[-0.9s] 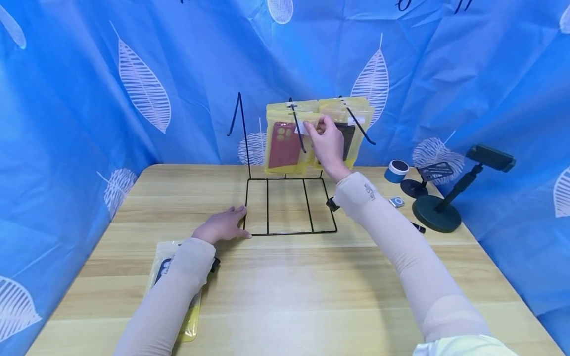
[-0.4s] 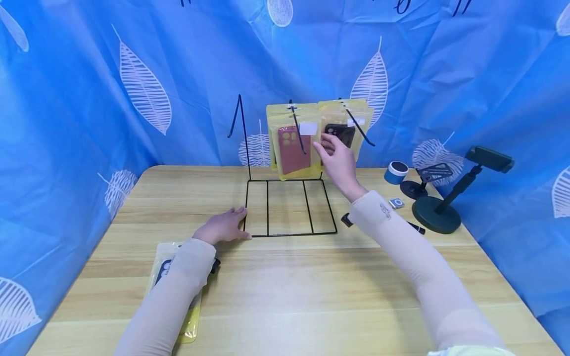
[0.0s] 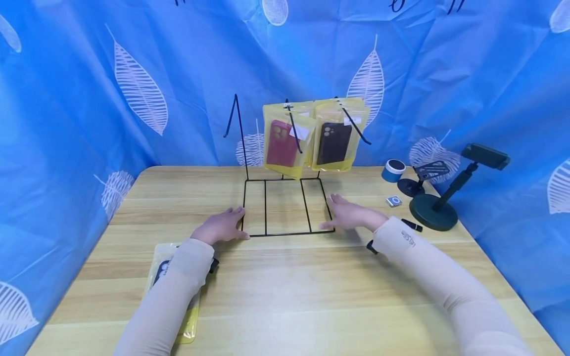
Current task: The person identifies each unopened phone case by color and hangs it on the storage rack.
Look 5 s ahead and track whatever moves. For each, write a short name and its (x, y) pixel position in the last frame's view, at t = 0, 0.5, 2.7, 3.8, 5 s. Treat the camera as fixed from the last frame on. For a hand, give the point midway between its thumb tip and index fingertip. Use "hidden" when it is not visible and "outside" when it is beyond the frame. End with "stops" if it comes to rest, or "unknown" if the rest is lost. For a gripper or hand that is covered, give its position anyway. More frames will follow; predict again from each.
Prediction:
black phone case in yellow packet: (167, 286) (167, 286) (168, 297) (229, 181) (234, 162)
right hand: (323, 205) (321, 219) unknown

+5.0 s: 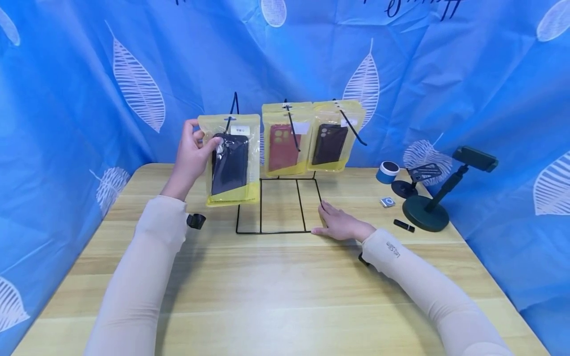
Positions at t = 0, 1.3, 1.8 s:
black phone case in yellow packet: (232, 160) (236, 138) hidden
left hand: (212, 129) (213, 103) unknown

